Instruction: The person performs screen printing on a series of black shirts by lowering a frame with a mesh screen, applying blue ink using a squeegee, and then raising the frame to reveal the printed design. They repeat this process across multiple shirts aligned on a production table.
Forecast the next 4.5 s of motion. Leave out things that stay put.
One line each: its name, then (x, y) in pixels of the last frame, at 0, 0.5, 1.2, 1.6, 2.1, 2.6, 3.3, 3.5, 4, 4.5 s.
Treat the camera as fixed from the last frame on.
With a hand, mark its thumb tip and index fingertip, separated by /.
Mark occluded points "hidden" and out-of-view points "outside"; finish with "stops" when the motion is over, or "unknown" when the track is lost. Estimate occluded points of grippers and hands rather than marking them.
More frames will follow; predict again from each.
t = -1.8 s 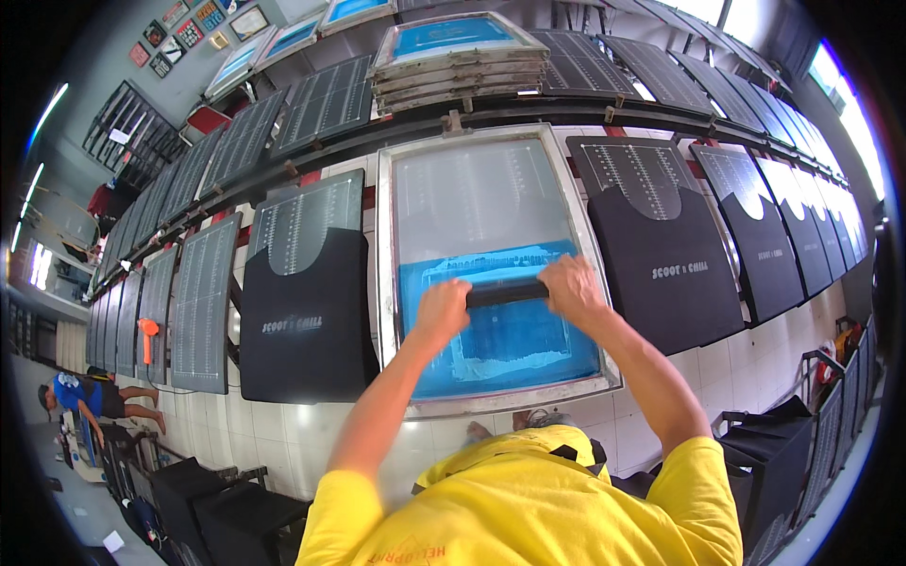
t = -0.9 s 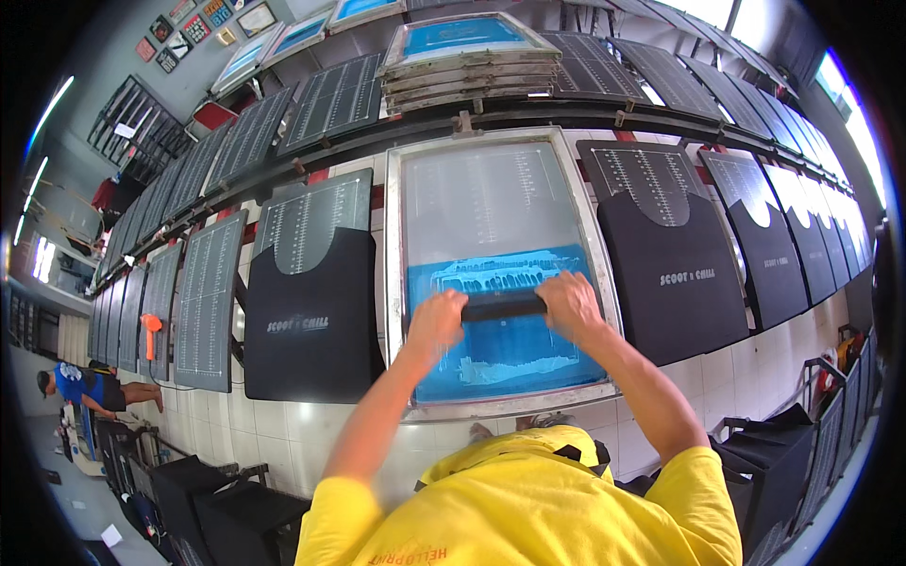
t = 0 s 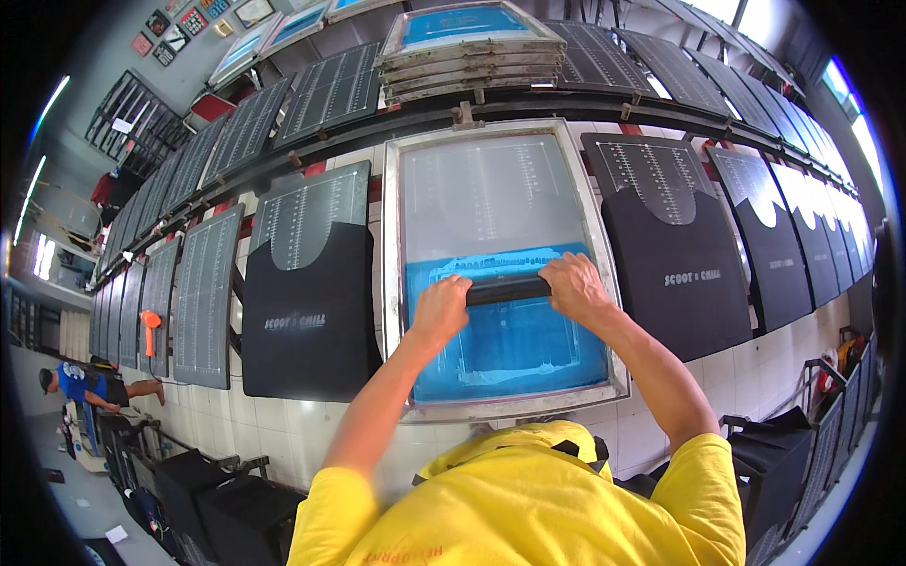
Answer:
black squeegee with green blade: (507, 290) (511, 365) (513, 373) (507, 311) (511, 371) (504, 300) (513, 388) (510, 382) (510, 343) (505, 275)
left hand: (453, 306)/(465, 286) (465, 381)/(474, 359) (466, 392)/(476, 366) (458, 328)/(469, 303) (461, 390)/(474, 364) (453, 312)/(466, 291) (467, 412)/(479, 385) (471, 408)/(477, 378) (513, 418)/(523, 436) (513, 415)/(512, 439)
right hand: (556, 294)/(552, 288) (561, 366)/(555, 353) (565, 375)/(557, 360) (558, 312)/(553, 304) (564, 372)/(556, 357) (554, 299)/(550, 294) (552, 411)/(553, 378) (547, 400)/(544, 380) (549, 352)/(543, 334) (537, 284)/(533, 269)

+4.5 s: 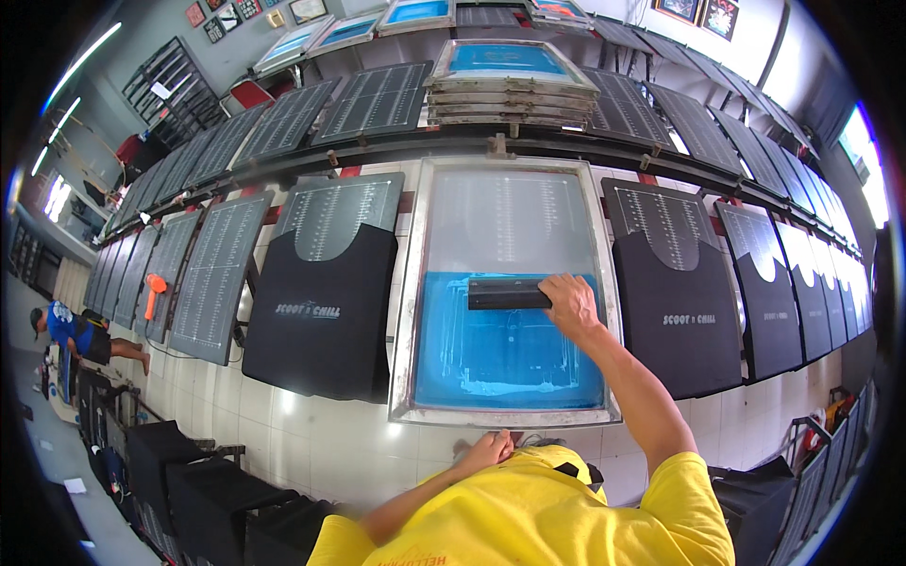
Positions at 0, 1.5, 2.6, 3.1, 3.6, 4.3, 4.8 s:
black squeegee with green blade: (517, 294) (515, 379) (516, 339) (510, 406) stops
left hand: (507, 429)/(502, 453) (467, 395)/(477, 374) (463, 348)/(475, 330) (466, 430)/(476, 397) (401, 372)/(387, 352) (375, 362)/(378, 371) (374, 354)/(380, 362)
right hand: (546, 307)/(545, 291) (563, 388)/(556, 372) (563, 347)/(560, 341) (536, 439)/(547, 400) (614, 376)/(621, 359) (613, 369)/(613, 361) (610, 365)/(613, 356)

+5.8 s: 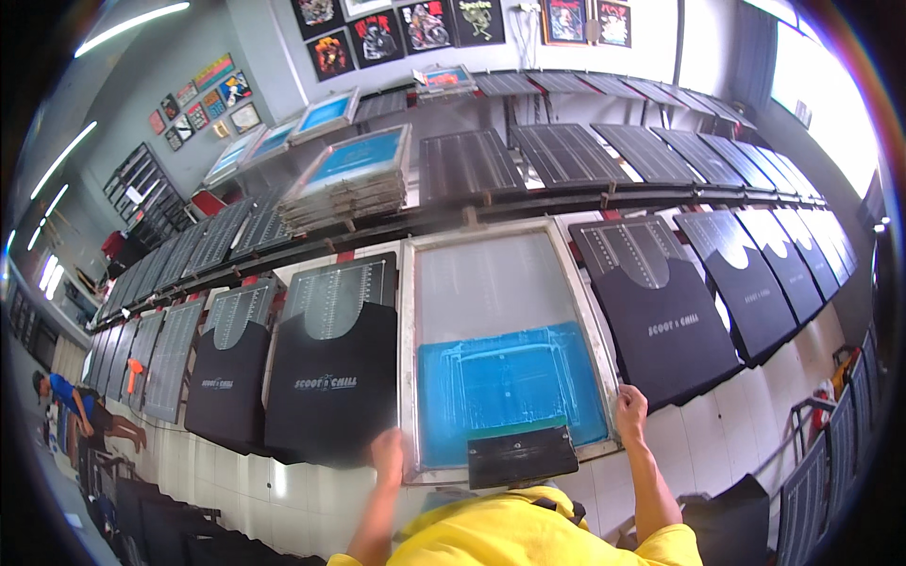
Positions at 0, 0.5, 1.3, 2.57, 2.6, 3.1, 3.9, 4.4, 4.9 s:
black squeegee with green blade: (521, 454) (521, 454) (521, 454) (530, 412) (528, 406) (529, 337) (518, 406) (514, 400) (511, 371)
left hand: (394, 428)/(400, 432) (405, 418)/(409, 426) (408, 416)/(408, 425) (527, 456)/(540, 465) (526, 456)/(540, 466) (523, 461)/(524, 484) stops
right hand: (621, 396)/(619, 387) (621, 382)/(618, 374) (619, 382)/(616, 374) (557, 419)/(551, 401) (555, 416)/(550, 398) (555, 346)/(557, 333) (551, 415)/(547, 398) (549, 396)/(543, 387) (544, 378)/(541, 365)

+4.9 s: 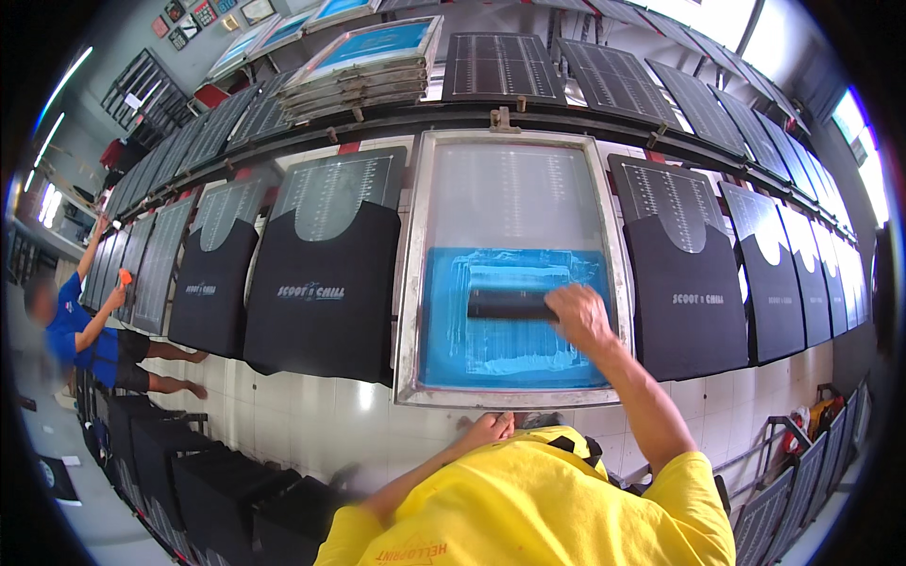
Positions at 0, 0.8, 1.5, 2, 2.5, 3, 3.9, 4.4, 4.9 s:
black squeegee with green blade: (518, 306) (522, 385) (522, 385) (522, 385) (522, 364) (524, 365) (507, 356) (512, 325) (519, 336)
left hand: (511, 412)/(504, 435) (480, 434)/(478, 442) (391, 353)/(389, 346) (427, 377)/(417, 356) (474, 378)/(487, 353) (477, 371)/(487, 354) (456, 365)/(469, 346) (459, 333)/(470, 319) (471, 340)/(481, 327)
right hand: (553, 320)/(554, 306) (597, 366)/(608, 345) (626, 348)/(625, 341) (599, 372)/(613, 342) (570, 382)/(565, 355) (573, 370)/(568, 356) (555, 363)/(551, 352) (561, 334)/(555, 323) (568, 338)/(563, 327)

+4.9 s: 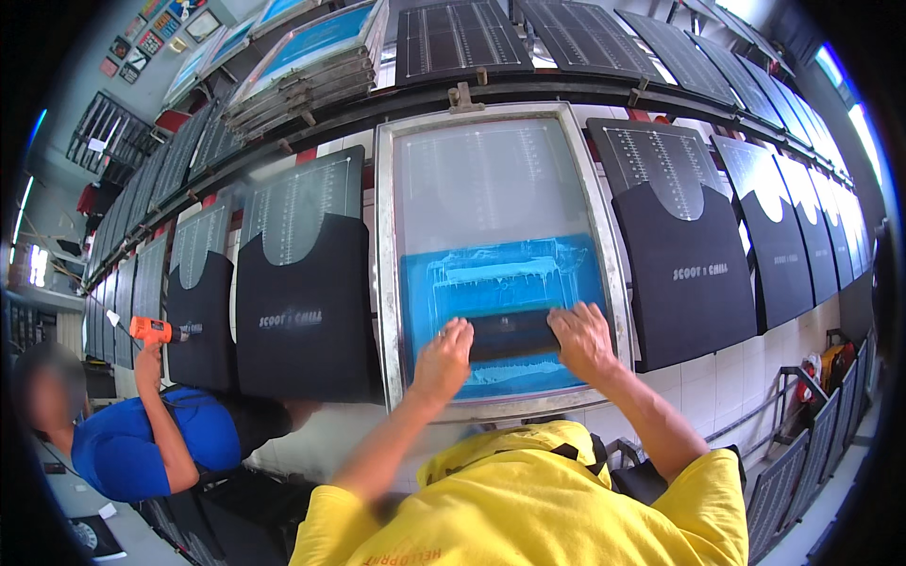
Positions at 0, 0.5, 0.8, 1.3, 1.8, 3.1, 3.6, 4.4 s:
black squeegee with green blade: (510, 335) (509, 339) (515, 364) (504, 275) (506, 305) (513, 354) (513, 375) (512, 378)
left hand: (459, 344)/(468, 329) (453, 356)/(467, 336) (464, 379)/(473, 359) (450, 288)/(460, 277) (509, 424)/(509, 422) (518, 412)/(518, 422) (514, 420)/(514, 424) (384, 368)/(383, 367)
right hand: (563, 332)/(557, 321) (565, 345)/(558, 330) (568, 366)/(559, 352) (553, 285)/(551, 273) (548, 318)/(546, 305) (546, 383)/(541, 357) (538, 417)/(542, 377) (626, 328)/(624, 319)

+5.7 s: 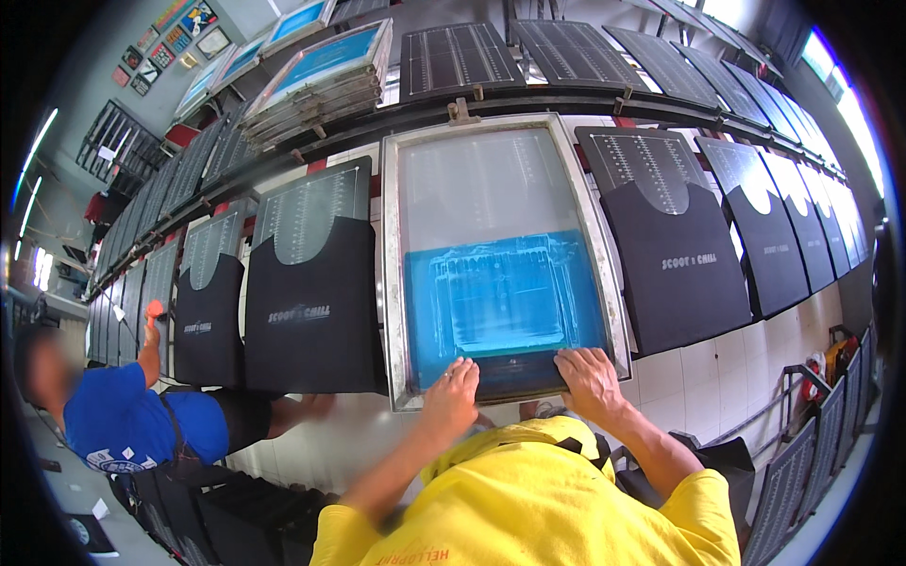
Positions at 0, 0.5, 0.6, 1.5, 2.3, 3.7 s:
black squeegee with green blade: (515, 374) (504, 285) (503, 275) (501, 275) (508, 377) (512, 371)
left hand: (463, 393)/(472, 366) (453, 300)/(463, 277) (449, 295)/(459, 273) (448, 283)/(459, 268) (460, 402)/(471, 373) (394, 341)/(394, 353)
right hand: (565, 383)/(561, 361) (555, 288)/(550, 279) (553, 277)/(548, 269) (552, 276)/(548, 267) (540, 411)/(549, 366) (617, 310)/(616, 310)

